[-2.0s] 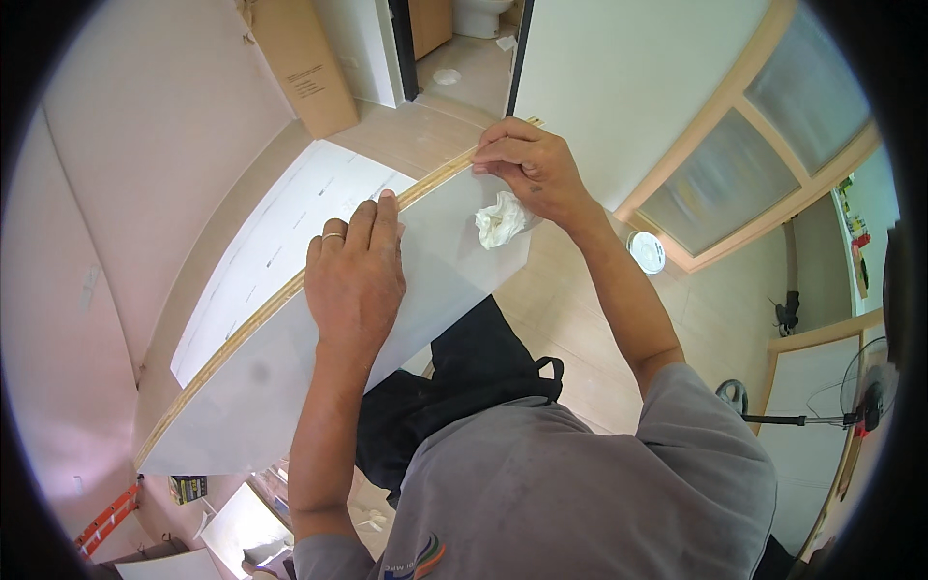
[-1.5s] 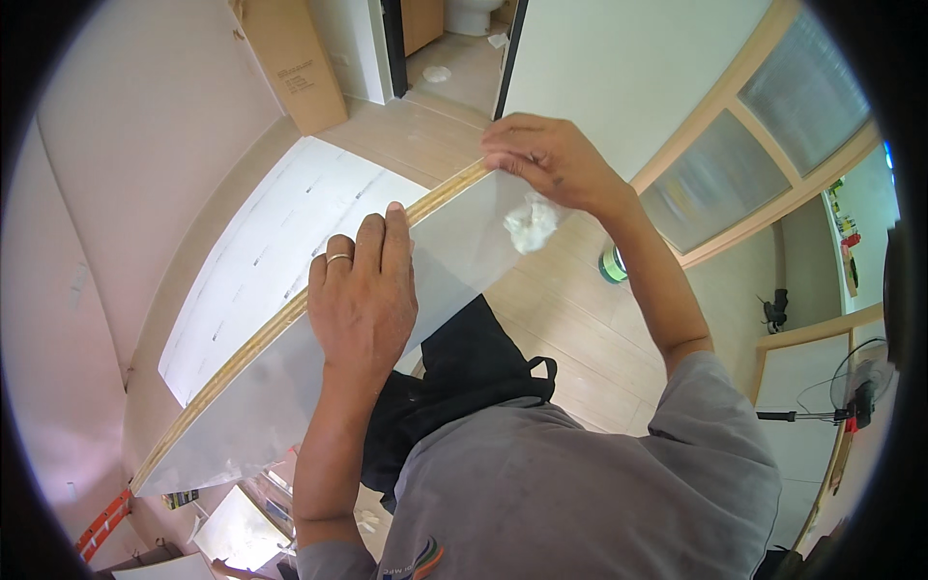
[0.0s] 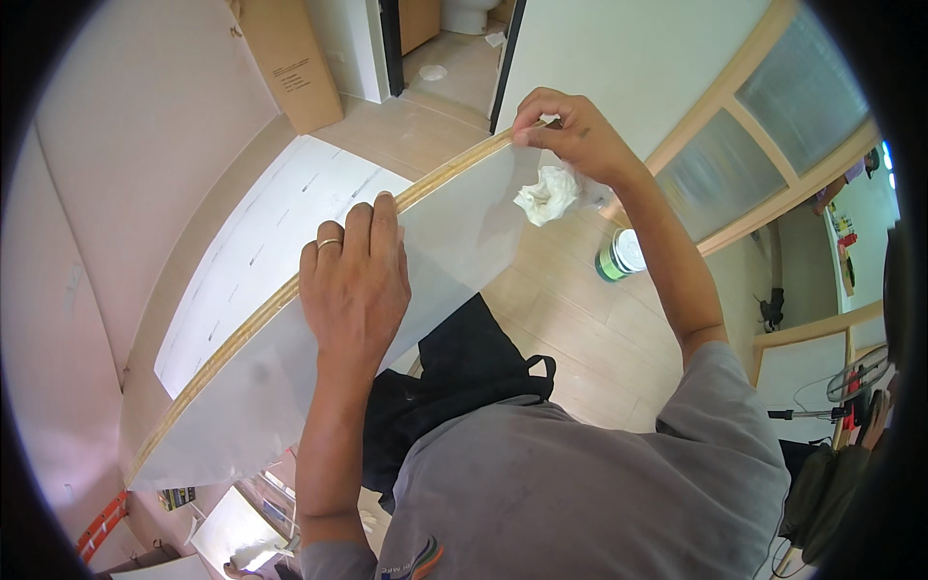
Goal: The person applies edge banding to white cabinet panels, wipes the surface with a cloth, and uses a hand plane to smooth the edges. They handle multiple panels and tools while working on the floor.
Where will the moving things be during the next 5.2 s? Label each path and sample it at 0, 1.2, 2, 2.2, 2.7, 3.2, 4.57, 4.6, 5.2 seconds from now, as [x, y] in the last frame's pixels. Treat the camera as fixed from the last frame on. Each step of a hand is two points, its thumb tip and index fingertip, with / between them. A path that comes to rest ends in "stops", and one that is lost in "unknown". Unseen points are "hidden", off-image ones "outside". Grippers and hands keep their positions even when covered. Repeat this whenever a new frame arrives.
white laminated plywood panel: [384, 307] [289, 365] [266, 379] [249, 407] [230, 479] [219, 498] [185, 353] [188, 347] [242, 336]
crumpled white cloth: [547, 194] [493, 357] [463, 403] [433, 424] [384, 433] [319, 332] [184, 256] [184, 260] [221, 266]
left hand: [389, 234]/[382, 203] [402, 223]/[386, 212] [412, 256]/[395, 237] [368, 292]/[355, 266] [236, 306]/[232, 295] [250, 285]/[236, 273] [177, 407]/[163, 416] [185, 403]/[173, 414] [237, 373]/[229, 381]
right hand: [522, 132]/[525, 134] [484, 348]/[488, 340] [457, 401]/[449, 387] [432, 430]/[423, 417] [384, 443]/[385, 438] [292, 291]/[277, 277] [151, 276]/[133, 260] [150, 286]/[133, 270] [196, 290]/[178, 282]

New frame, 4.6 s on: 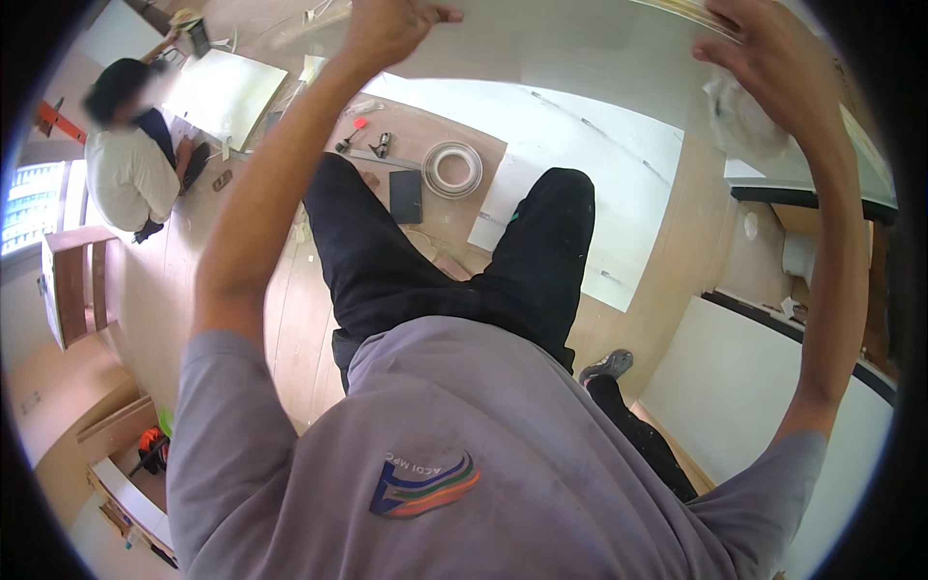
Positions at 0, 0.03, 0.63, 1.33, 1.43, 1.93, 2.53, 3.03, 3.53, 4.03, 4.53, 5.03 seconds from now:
white laminated plywood panel: [580, 51] [582, 51] [594, 127] [536, 101] [536, 111] [611, 150] [600, 104] [553, 110] [574, 107] [514, 92] [494, 89] [466, 77]
crumpled white cloth: [742, 119] [737, 115] [723, 167] [717, 155] [679, 145] [561, 163] [464, 136] [560, 305] outside [771, 236] [552, 91] [560, 45]
left hand: [454, 11]/outside [456, 20]/[431, 2] [508, 92]/[493, 79] [412, 54]/[393, 44] [427, 77]/[409, 67] [476, 148]/[461, 134] [487, 124]/[481, 92] [474, 99]/[468, 77] [427, 84]/[426, 57] [431, 93]/[430, 66] [429, 84]/[405, 54] [370, 82]/[370, 74]
right hand: [715, 50]/[734, 28] [698, 39]/[716, 17] [685, 102]/[688, 71] [650, 37]/outside [611, 52]/[610, 9] [522, 99]/[520, 99] [438, 91]/[439, 87] [555, 283]/[562, 265] [520, 30]/outside [772, 248]/[766, 225] [549, 49]/outside [544, 2]/outside

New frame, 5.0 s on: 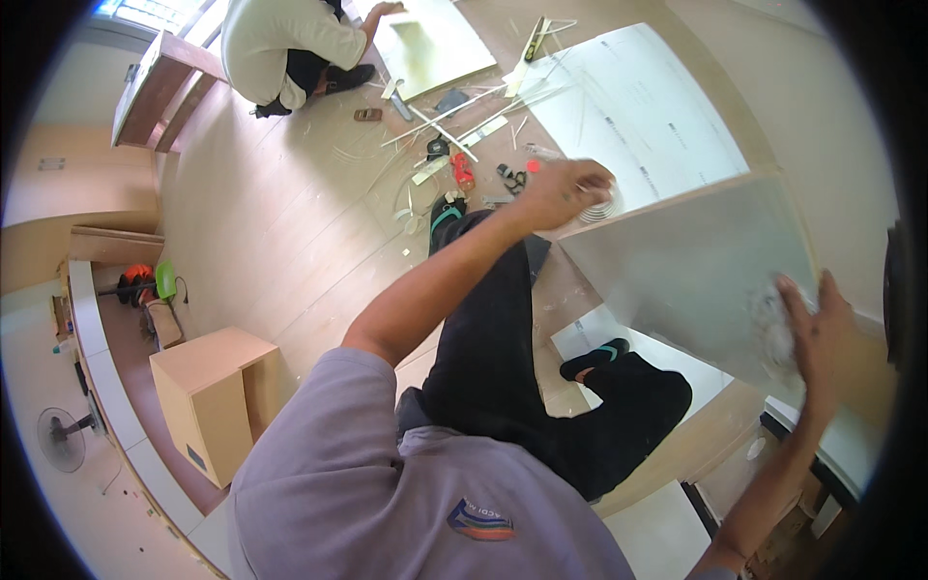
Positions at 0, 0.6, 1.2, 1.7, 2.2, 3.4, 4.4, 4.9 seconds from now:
white laminated plywood panel: [689, 275] [684, 284] [699, 324] [692, 279] [706, 310] [676, 334] [675, 359] [670, 353]
crumpled white cloth: [773, 331] [796, 390] [836, 390] [806, 353] [714, 412] [716, 483] stops
small wooden hand plane: [368, 115] [368, 115] [364, 138] [355, 153] [485, 201] [617, 312] [619, 352] [590, 347]
left hand: [607, 198]/[607, 182] [392, 158]/[381, 161] [369, 130]/[367, 136] [354, 148]/[355, 148] [446, 204]/[477, 207] [610, 312]/[582, 304] [596, 347]/[555, 336] [572, 350]/[534, 331]
right hand: [792, 285]/[820, 281] [815, 319]/[823, 303] [850, 306]/[859, 299] [821, 284]/[836, 275] [739, 393]/[741, 350] [624, 420]/[625, 321] [597, 433]/[597, 340] [602, 442]/[594, 348]

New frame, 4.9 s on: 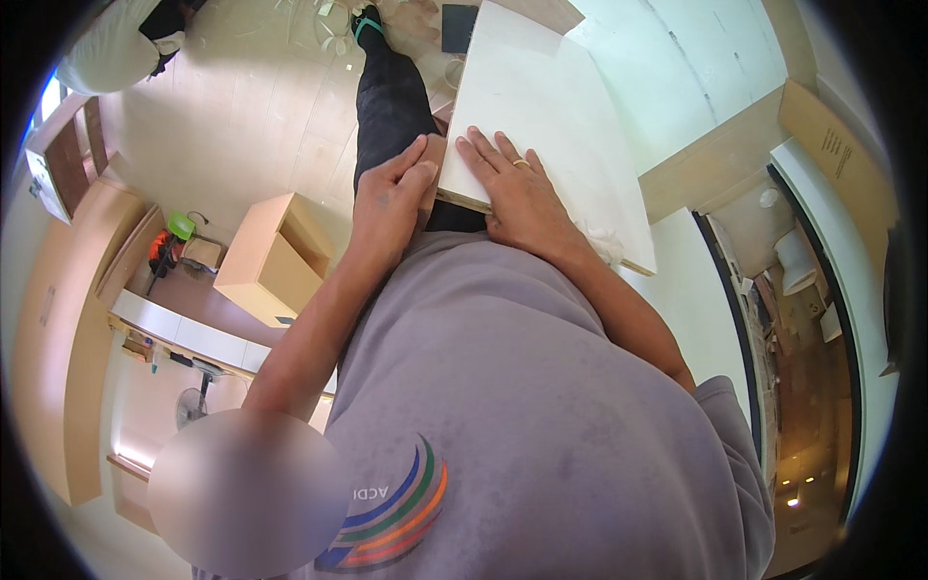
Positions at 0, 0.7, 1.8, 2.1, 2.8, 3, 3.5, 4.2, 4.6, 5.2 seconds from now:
white laminated plywood panel: [544, 130] [552, 132] [548, 137] [552, 134] [554, 132] [555, 131] [557, 128] [560, 130] [563, 128] [567, 128]
small wooden hand plane: [431, 167] [434, 180] [445, 135] [458, 70] [457, 94] [454, 64] [454, 122] [448, 147] [469, 59] [471, 71]
left hand: [428, 165]/[418, 145] [428, 179]/[423, 155] [440, 138]/[439, 124] [455, 49]/[456, 52] [452, 83]/[454, 79] [448, 46]/[455, 52] [448, 120]/[449, 109] [443, 149]/[442, 131] [462, 47]/[465, 47] [470, 62]/[475, 62]
right hand: [496, 206]/[466, 143] [505, 217]/[466, 146] [500, 225]/[468, 158] [489, 225]/[469, 163] [496, 231]/[470, 161] unknown

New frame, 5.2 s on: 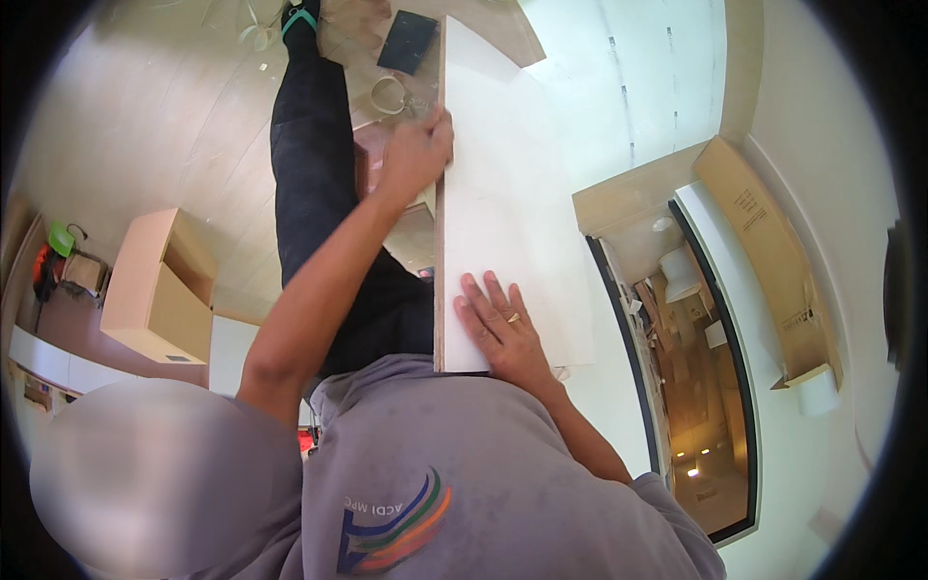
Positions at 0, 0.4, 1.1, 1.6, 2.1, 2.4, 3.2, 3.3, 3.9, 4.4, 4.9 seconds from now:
small wooden hand plane: [439, 133] [422, 118] [428, 99] [434, 188] [420, 75] [429, 177] [472, 80] [487, 102] [503, 112] [503, 140] [268, 175]
left hand: [444, 124]/[444, 118] [422, 104]/[418, 93] [426, 79]/[419, 74] [433, 193]/[426, 169] [421, 57]/[418, 53] [428, 173]/[419, 149] [449, 107]/outside [461, 129]/[505, 7] [457, 73]/[535, 95] [471, 109]/[527, 117] [241, 169]/[279, 149]
right hand: [465, 349]/[458, 298] [466, 344]/[459, 304] [468, 348]/[457, 302] [466, 351]/[459, 304] [464, 352]/[455, 315] [459, 353]/[449, 313] [509, 317]/[497, 263] [553, 252]/[555, 192] [526, 163]/[566, 58] [600, 93]/[542, 65] [454, 211]/[444, 193]

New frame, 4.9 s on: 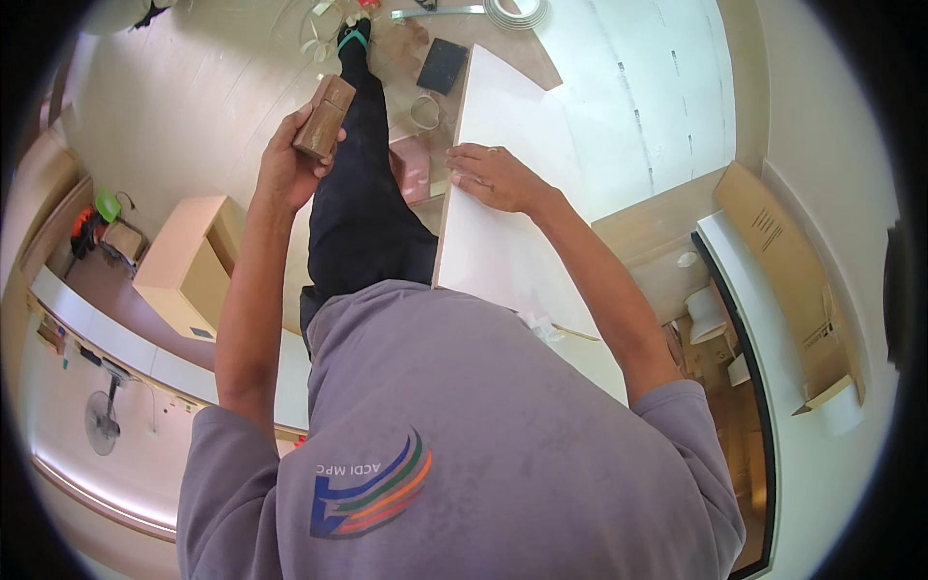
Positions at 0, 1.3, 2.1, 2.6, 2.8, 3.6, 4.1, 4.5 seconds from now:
white laminated plywood panel: [515, 203] [540, 219] [528, 207] [510, 213] [497, 214] [469, 161] [469, 155] [479, 199]
crumpled white cloth: [542, 328] [542, 328] [542, 328] [542, 328] [542, 328] [502, 353] hidden hidden
small wooden hand plane: [325, 117] [427, 132] [465, 97] [471, 102] [476, 106] [467, 96] [461, 94] [469, 118]
left hand: [308, 106]/[336, 104] [430, 127]/[426, 122] [469, 86]/[460, 85] [476, 93]/[473, 106] [490, 102]/[478, 110] [493, 89]/[483, 91] [489, 88]/[475, 87] [493, 115]/[473, 112]
right hand: [462, 174]/[456, 164] [486, 96]/[490, 88] [497, 196]/[516, 177] [585, 223]/[596, 230] [589, 281]/[613, 275] [487, 353]/[497, 354] [437, 268]/[430, 254] [600, 245]/[576, 235]

